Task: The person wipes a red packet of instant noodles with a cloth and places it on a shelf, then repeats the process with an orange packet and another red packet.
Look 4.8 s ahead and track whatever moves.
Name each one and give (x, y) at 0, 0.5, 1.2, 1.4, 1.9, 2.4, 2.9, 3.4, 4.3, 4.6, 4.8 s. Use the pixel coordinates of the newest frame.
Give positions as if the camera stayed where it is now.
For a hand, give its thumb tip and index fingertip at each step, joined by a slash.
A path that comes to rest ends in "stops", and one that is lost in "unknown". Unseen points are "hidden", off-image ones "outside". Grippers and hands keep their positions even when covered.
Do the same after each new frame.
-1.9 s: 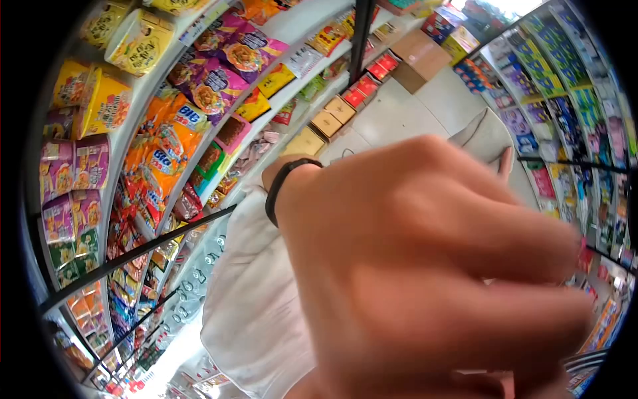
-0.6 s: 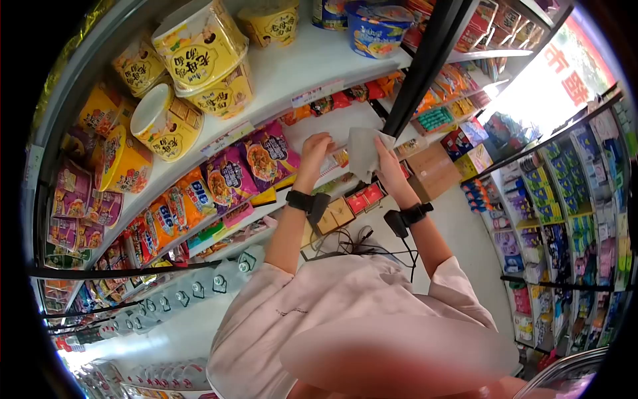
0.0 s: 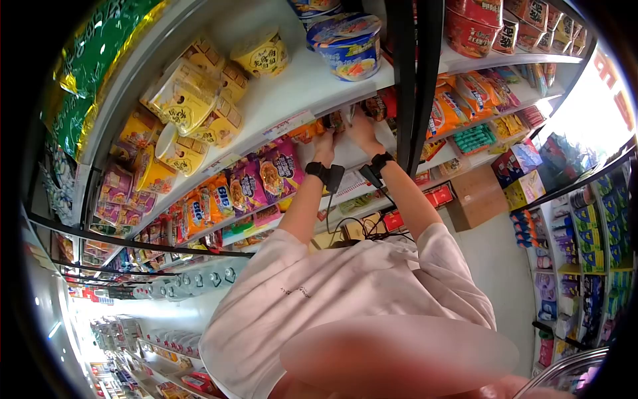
grey cloth: (350, 116) (374, 128) (381, 172) (385, 189) (295, 242) (384, 322) (483, 359) (471, 378) (385, 347) (374, 348) (363, 349)
red instant noodle packet: (333, 121) (342, 120) (343, 149) (345, 168) (307, 205) (400, 266) (457, 353) (420, 373) (335, 313) (324, 312) (319, 309)
left hand: (333, 127)/(330, 124) (340, 128)/(334, 128) (336, 186)/(330, 179) (318, 204)/(310, 186) (287, 202)/(313, 200) (380, 272)/(408, 257) (463, 352)/(477, 339) (438, 373)/(447, 356) (327, 312)/(341, 297) (312, 307)/(328, 295) (308, 283)/(326, 289)
right hand: (342, 118)/(352, 104) (369, 135)/(371, 138) (377, 159)/(372, 151) (368, 183)/(372, 173) (293, 264)/(287, 235) (372, 333)/(389, 315) (470, 360)/(466, 350) (466, 378)/(470, 366) (377, 336)/(391, 327) (370, 338)/(380, 326) (357, 339)/(374, 329)

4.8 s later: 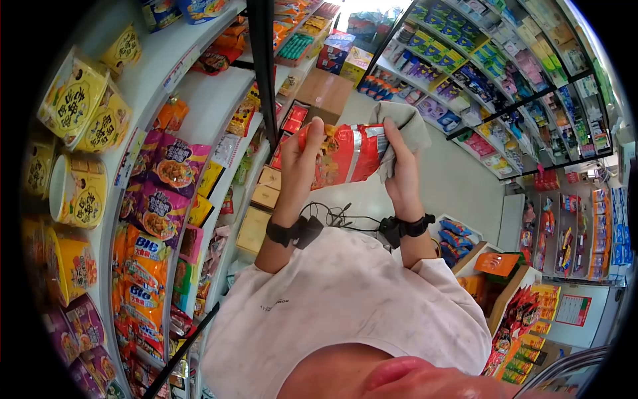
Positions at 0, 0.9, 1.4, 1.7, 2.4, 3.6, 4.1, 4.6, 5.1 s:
grey cloth: (403, 130) (425, 168) (474, 176) (489, 214) (495, 192) (469, 267) (484, 337) (474, 352) (483, 346)
red instant noodle packet: (341, 155) (402, 157) (458, 200) (474, 207) (471, 193) (471, 233) (479, 324) (484, 337) (497, 320)
left hand: (317, 126)/(328, 133) (390, 131)/(396, 154) (479, 176)/(470, 189) (481, 172)/(476, 179) (465, 180)/(466, 180) (455, 247)/(456, 241) (489, 311)/(490, 309) (487, 338)/(491, 330) (496, 323)/(502, 313)
right hand: (392, 123)/(389, 112) (432, 163)/(438, 140) (484, 183)/(463, 178) (484, 214)/(482, 199) (487, 194)/(485, 181) (455, 284)/(476, 259) (490, 339)/(480, 332) (479, 356)/(474, 345) (485, 347)/(485, 338)

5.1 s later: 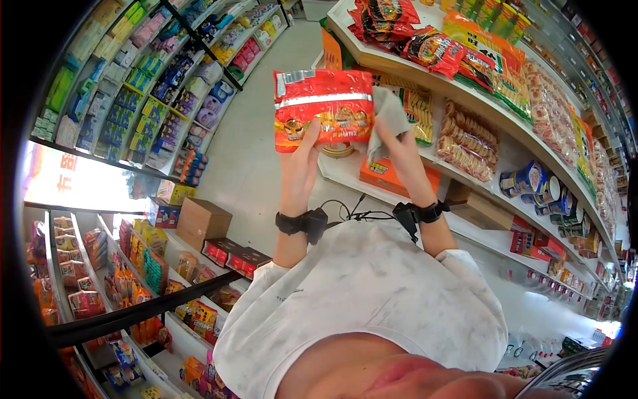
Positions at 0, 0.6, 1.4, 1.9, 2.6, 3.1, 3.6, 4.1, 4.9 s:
grey cloth: (388, 118) (359, 106) (318, 136) (319, 120) (395, 84) (396, 96) (343, 126) (381, 97) (505, 61)
red instant noodle packet: (324, 110) (334, 123) (258, 151) (303, 151) (331, 86) (326, 89) (285, 128) (354, 76) (443, 45)
left hand: (315, 125)/(309, 107) (327, 151)/(337, 122) (236, 157)/(236, 148) (273, 157)/(270, 147) (292, 77)/(311, 73) (279, 85)/(303, 79) (241, 135)/(258, 125) (348, 98)/(338, 67) (442, 47)/(431, 24)
right hand: (382, 119)/(378, 111) (355, 113)/(344, 104) (305, 138)/(313, 124) (313, 131)/(316, 118) (388, 91)/(392, 71) (399, 89)/(394, 81) (325, 129)/(334, 102) (401, 89)/(390, 81) (499, 55)/(502, 55)

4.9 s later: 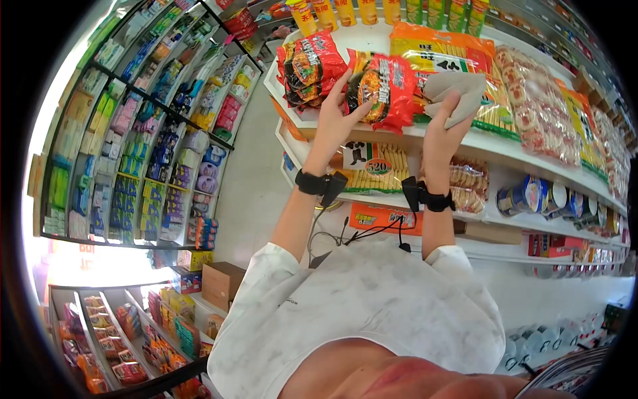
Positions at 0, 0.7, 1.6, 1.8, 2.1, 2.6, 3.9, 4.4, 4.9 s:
grey cloth: (456, 95) (394, 81) (202, 338) (211, 370) (203, 377) (200, 379) (202, 382) (205, 386) (193, 386)
red instant noodle packet: (381, 90) (360, 91) stops
left hand: (371, 105)/(353, 75) (340, 135)/(340, 120) (208, 379)/(207, 371) (217, 385)/(216, 380) (210, 388)/(210, 387) (200, 384)/(200, 383) (207, 391)/(207, 389) (200, 394)/(202, 395) outside
right hand: (443, 91)/(451, 85) (390, 89)/(393, 63) (193, 336)/(191, 327) (202, 370)/(202, 365) (195, 376)/(197, 375) (195, 377)/(200, 379) (199, 384)/(202, 386) (194, 383)/(199, 387) (192, 392)/(194, 393)

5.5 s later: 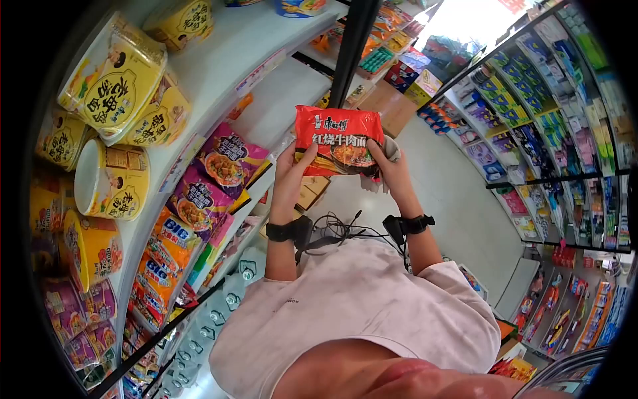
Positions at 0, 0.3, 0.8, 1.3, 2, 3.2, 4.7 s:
grey cloth: (385, 163) (429, 194) (500, 240) (492, 260) (474, 294) (436, 273) (431, 317)
red instant noodle packet: (338, 142) (400, 155) (480, 241) (487, 284) (484, 288) (371, 301) (397, 306)
left hand: (314, 145)/(317, 136) (374, 156)/(376, 144) (463, 232)/(462, 214) (471, 277)/(471, 259) (467, 291)/(463, 275) (372, 294)/(376, 273) unknown
right hand: (371, 144)/(366, 139) (427, 178)/(424, 165) (497, 243)/(496, 229) (495, 282)/(489, 268) (450, 313)/(465, 296) (430, 282)/(433, 264) (442, 328)/(427, 302)

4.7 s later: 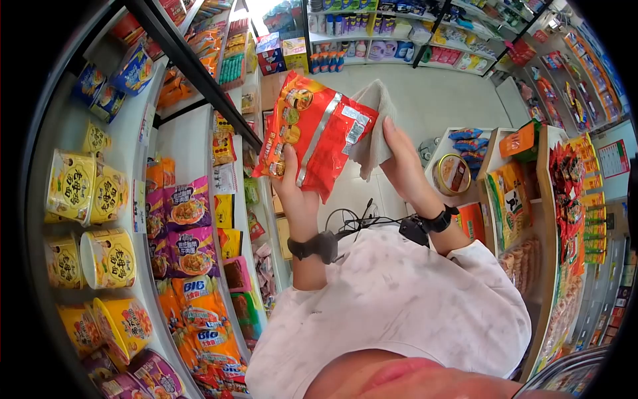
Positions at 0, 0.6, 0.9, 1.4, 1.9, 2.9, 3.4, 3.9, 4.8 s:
grey cloth: (375, 125) (383, 137) (401, 134) (425, 147) (501, 157) (508, 162) (513, 191) (545, 266) (544, 287)
red instant noodle packet: (315, 135) (325, 140) (349, 134) (395, 119) (480, 136) (474, 147) (475, 190) (520, 257) (538, 274)
right hand: (391, 119)/(361, 121) (390, 127)/(370, 123) (391, 134)/(384, 128) (425, 177)/(421, 143) (513, 148)/(497, 139) (503, 160)/(500, 156) (510, 193)/(502, 188) (544, 264)/(543, 264) (544, 279)/(544, 274)

